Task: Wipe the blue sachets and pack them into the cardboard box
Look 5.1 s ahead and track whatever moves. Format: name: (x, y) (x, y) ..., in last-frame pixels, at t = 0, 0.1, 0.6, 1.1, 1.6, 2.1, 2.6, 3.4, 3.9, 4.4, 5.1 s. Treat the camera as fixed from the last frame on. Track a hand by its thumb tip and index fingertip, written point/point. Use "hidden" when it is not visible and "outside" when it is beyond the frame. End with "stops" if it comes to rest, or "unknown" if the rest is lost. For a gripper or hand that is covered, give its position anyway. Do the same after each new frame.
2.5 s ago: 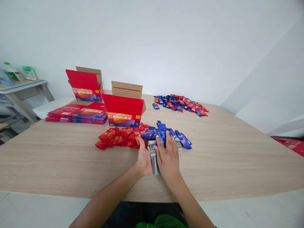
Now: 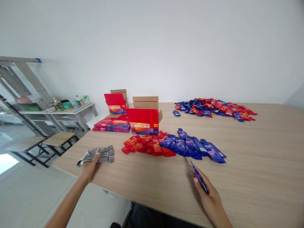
red cardboard box: (144, 120) (144, 120) (144, 120) (144, 120) (144, 120) (144, 120) (144, 120) (144, 120) (145, 119) (139, 130) (142, 160)
pile of red sachets: (148, 144) (148, 144) (148, 144) (152, 144) (156, 143) (167, 143) (179, 143) stops
pile of blue sachets: (192, 146) (192, 146) (192, 146) (192, 146) (192, 146) (199, 145) (212, 145) stops
left hand: (99, 153)/(100, 151) (98, 156)/(100, 153) (111, 152)/(116, 157) (135, 141)/(131, 134) (147, 150)/(144, 140) (159, 150)/(154, 140) (171, 148)/(164, 138) (147, 138)/(144, 139) (134, 112)/(130, 113) (125, 127)/(123, 129) (93, 159)/(111, 174)

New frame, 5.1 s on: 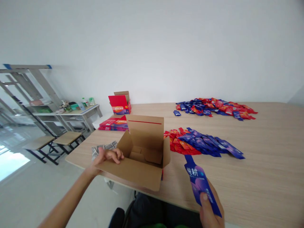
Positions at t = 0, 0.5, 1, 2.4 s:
red cardboard box: (143, 154) (157, 161) (157, 164) (158, 160)
blue sachet: hidden hidden (208, 212) (156, 152)
left hand: (102, 150)/(116, 164) (135, 174)/(139, 177) (135, 181)/(139, 180) (133, 170)/(144, 178)

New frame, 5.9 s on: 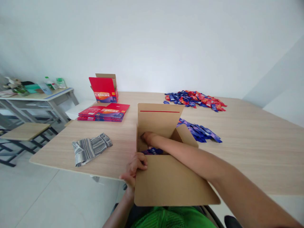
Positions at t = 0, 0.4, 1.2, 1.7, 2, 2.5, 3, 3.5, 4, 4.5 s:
red cardboard box: (163, 153) (163, 154) (166, 154) (173, 163) (177, 165) (178, 164) (163, 155) (156, 146) (155, 148) (151, 151)
blue sachet: (153, 151) (153, 149) (145, 146) (151, 147) (152, 145) (155, 142) (134, 150) stops
left hand: (118, 181)/(146, 173) (113, 177)/(143, 169) (112, 184)/(144, 172) (122, 190)/(150, 180) (124, 192)/(152, 184) (127, 189)/(153, 184) (110, 171)/(138, 169) (125, 152)/(124, 136) (125, 161)/(124, 138) (131, 199)/(131, 153)
right hand: (141, 144)/(141, 141) (146, 147)/(147, 144) (142, 144)/(143, 139) (153, 141)/(144, 137) unknown

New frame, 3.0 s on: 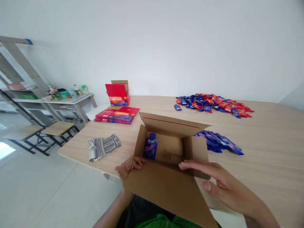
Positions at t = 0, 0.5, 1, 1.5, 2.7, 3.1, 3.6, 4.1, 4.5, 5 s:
red cardboard box: (165, 160) (159, 150) (157, 152) (154, 155) (152, 156) (150, 157) (151, 157) (150, 159) (151, 159) (153, 158)
blue sachet: hidden hidden hidden hidden hidden hidden hidden (188, 134) (195, 130) (156, 137)
left hand: (114, 169)/(140, 171) (128, 153)/(130, 138) (127, 161)/(129, 140) (131, 198)/(135, 154) (128, 144)/(120, 139) (128, 146)/(122, 141) (128, 146)/(119, 141) (127, 147)/(123, 145) (127, 147)/(124, 150) (128, 146)/(124, 151)
right hand: (201, 189)/(181, 166) (182, 194)/(172, 152) (184, 181)/(171, 155) (163, 188)/(163, 158) (154, 193)/(159, 169) (147, 206)/(148, 193) (187, 210)/(193, 209) (185, 139)/(181, 132) (201, 129)/(192, 126) (166, 132)/(152, 132)

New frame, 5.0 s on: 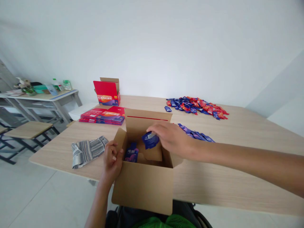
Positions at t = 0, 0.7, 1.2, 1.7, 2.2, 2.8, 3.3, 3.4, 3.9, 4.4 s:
blue sachet: (151, 139) (140, 155) stops
blue sachet: hidden hidden hidden (183, 136) (187, 129) (149, 146) (150, 157) (153, 156) (149, 158) (152, 158)
right hand: (161, 134)/(146, 134) (145, 167)/(139, 163) (156, 151)/(153, 152) (183, 146)/(177, 133) (193, 128)/(187, 125) (158, 146)/(152, 145) (154, 169)/(154, 167) (154, 171)/(155, 170) (152, 165)/(140, 152) (162, 143)/(157, 135)

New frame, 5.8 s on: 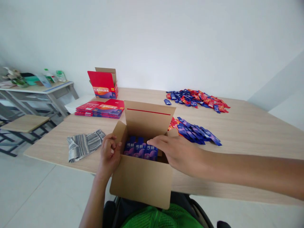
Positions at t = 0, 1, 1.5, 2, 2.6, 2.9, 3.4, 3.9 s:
blue sachet: hidden hidden hidden hidden hidden (182, 127) (183, 133) (185, 135)
right hand: (168, 148)/(147, 142) (158, 162)/(152, 149) (148, 159)/(145, 150) (145, 158)/(146, 152) (162, 132)/(163, 134) (177, 129)/(177, 130) (187, 144)/(178, 129) (189, 141)/(180, 133)

